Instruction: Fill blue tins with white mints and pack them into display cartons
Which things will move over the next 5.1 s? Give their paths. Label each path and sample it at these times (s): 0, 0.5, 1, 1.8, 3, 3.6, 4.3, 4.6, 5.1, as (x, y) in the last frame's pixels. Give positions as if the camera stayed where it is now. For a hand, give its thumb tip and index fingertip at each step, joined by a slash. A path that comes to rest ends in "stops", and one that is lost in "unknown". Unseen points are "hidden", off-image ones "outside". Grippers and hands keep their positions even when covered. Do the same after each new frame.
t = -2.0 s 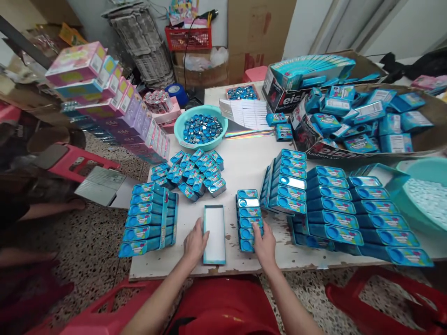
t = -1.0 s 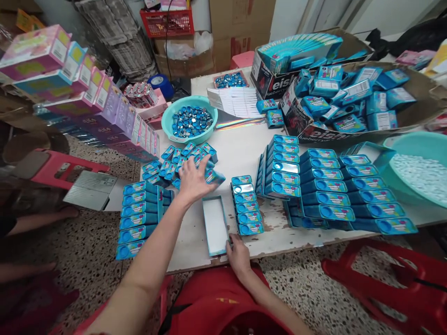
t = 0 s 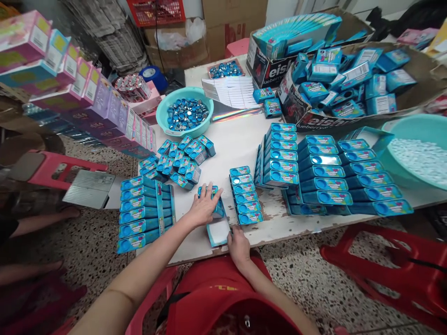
bunch of blue tins: hidden hidden hidden (196, 150) (201, 152) (201, 162) (220, 226) (221, 228) (222, 223)
left hand: (207, 214)/(222, 190) (216, 216)/(231, 201) (220, 211)/(222, 187) (197, 171)/(189, 162) (211, 166)/(206, 146) (210, 171)/(207, 147) (217, 238)/(221, 214) (218, 240)/(224, 214) (220, 238)/(231, 212)

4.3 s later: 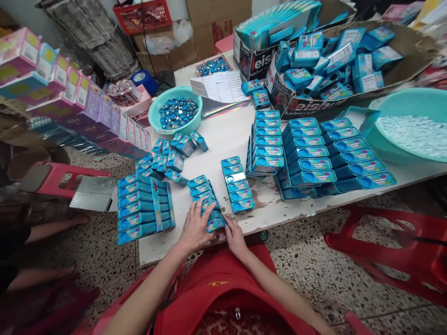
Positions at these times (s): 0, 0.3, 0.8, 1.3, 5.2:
blue display carton: (209, 214) (209, 214) (209, 213) (210, 207) (230, 142)
stack of empty display cartons: (358, 119) (358, 119) (358, 119) (358, 119) (357, 130)
left hand: (211, 228)/(213, 204) (212, 229)/(216, 204) (214, 227)/(223, 202) (215, 225)/(222, 200) unknown
right hand: (226, 225)/(220, 215) (226, 224)/(220, 214) (226, 225)/(220, 213) (226, 224)/(221, 212) (389, 120)/(376, 128)

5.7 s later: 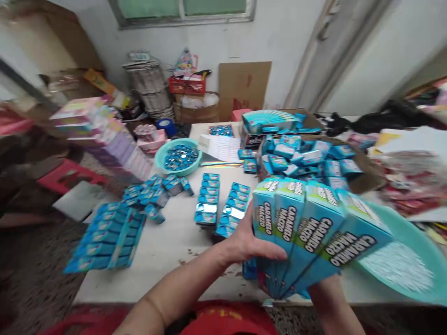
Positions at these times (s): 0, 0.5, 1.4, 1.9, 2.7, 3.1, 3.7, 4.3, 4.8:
stack of empty display cartons: (307, 234) (252, 242) (339, 218) (277, 186) (220, 157) stops
blue display carton: hidden (167, 261) (175, 255) stops
blue display carton: hidden hidden (149, 241) (160, 264) (171, 270) (200, 285) (207, 278) (204, 273) (209, 272)
bunch of blue tins: hidden hidden hidden hidden hidden (150, 211) (155, 199) (156, 203) (152, 208)
left hand: (287, 250)/(277, 197) (152, 245)/(157, 239) (140, 224)/(162, 217) (157, 243)/(167, 242) (160, 248)/(168, 240) (145, 221)/(155, 213) (167, 202)/(152, 190) (164, 206)/(160, 191) (159, 212)/(157, 198)
right hand: (282, 240)/(279, 227) (209, 247)/(208, 241) (282, 225)/(284, 226) unknown

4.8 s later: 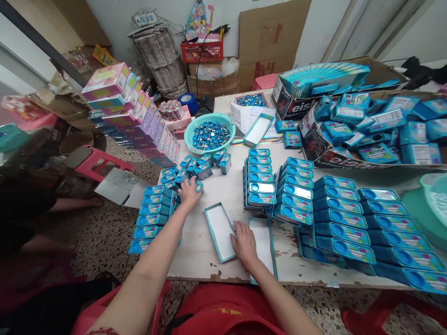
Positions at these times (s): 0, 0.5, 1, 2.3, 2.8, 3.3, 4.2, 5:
bunch of blue tins: (193, 187) (205, 172) (209, 175) (232, 206) (229, 209) (229, 204) stops
bunch of blue tins: hidden hidden hidden hidden hidden (217, 160) (209, 167) (204, 168)
left hand: (201, 192)/(196, 178) (214, 182)/(206, 164) (215, 183)/(215, 163) (231, 223)/(240, 198) (227, 225)/(216, 197) (217, 214)/(217, 192) (213, 177)/(213, 162) (208, 177)/(211, 162)
right hand: (235, 233)/(233, 222) (240, 235)/(233, 227) (241, 244)/(237, 233) (245, 241)/(240, 235) (237, 227)/(240, 212) stops

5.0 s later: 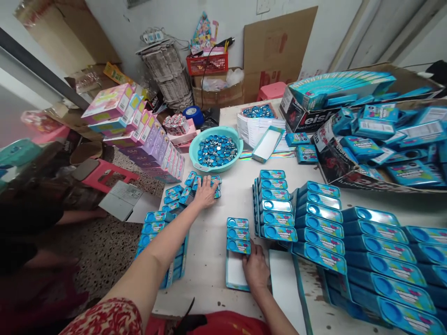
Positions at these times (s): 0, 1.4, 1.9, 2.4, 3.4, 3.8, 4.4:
blue display carton: (238, 264) (238, 258) (238, 251) (239, 259) (234, 257) (234, 254) (240, 256)
bunch of blue tins: (209, 187) (227, 272) (242, 260) (242, 271) stops
bunch of blue tins: hidden (177, 201) (177, 201) (177, 201) (173, 199) (169, 198) (198, 298)
left hand: (214, 197)/(217, 180) (224, 303)/(234, 251) (245, 288)/(258, 259) (255, 282)/(250, 242) (174, 212)/(180, 189) (169, 211)/(176, 188) (205, 318)/(191, 278)
right hand: (248, 254)/(250, 239) (256, 284)/(252, 266) (254, 286)/(249, 266) (237, 291)/(254, 264) (221, 250)/(219, 240) (213, 254)/(212, 244) (223, 316)/(213, 286)

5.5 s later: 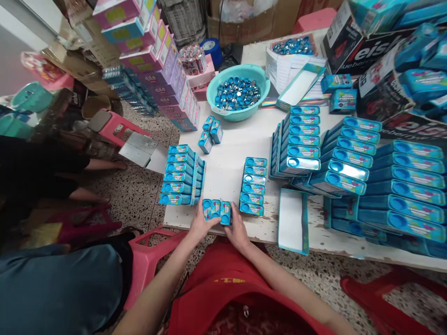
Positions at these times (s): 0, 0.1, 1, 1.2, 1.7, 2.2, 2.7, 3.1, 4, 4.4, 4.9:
blue display carton: (293, 221) (293, 221) (293, 221) (293, 221) (293, 221) (293, 221) (290, 216) (286, 200) (282, 226) stops
bunch of blue tins: (217, 211) (217, 212) (209, 215) (209, 217) (213, 208) (217, 206) (218, 204) (306, 235) (297, 206) stops
left hand: (219, 217)/(203, 196) (220, 220)/(206, 195) (200, 233)/(201, 207) (191, 226)/(205, 213) (212, 224)/(214, 214) (219, 219)/(223, 196) (214, 216)/(225, 197) (296, 254)/(306, 210) (231, 137)/(225, 124) unknown
right hand: (227, 225)/(231, 202) (227, 225)/(230, 200) (229, 216)/(215, 200) (218, 213)/(204, 208) (219, 216)/(216, 190) (211, 210)/(223, 193) (301, 231)/(315, 226) (302, 237)/(299, 228) (293, 220)/(301, 211) (291, 216)/(299, 212) (294, 217)/(298, 213)

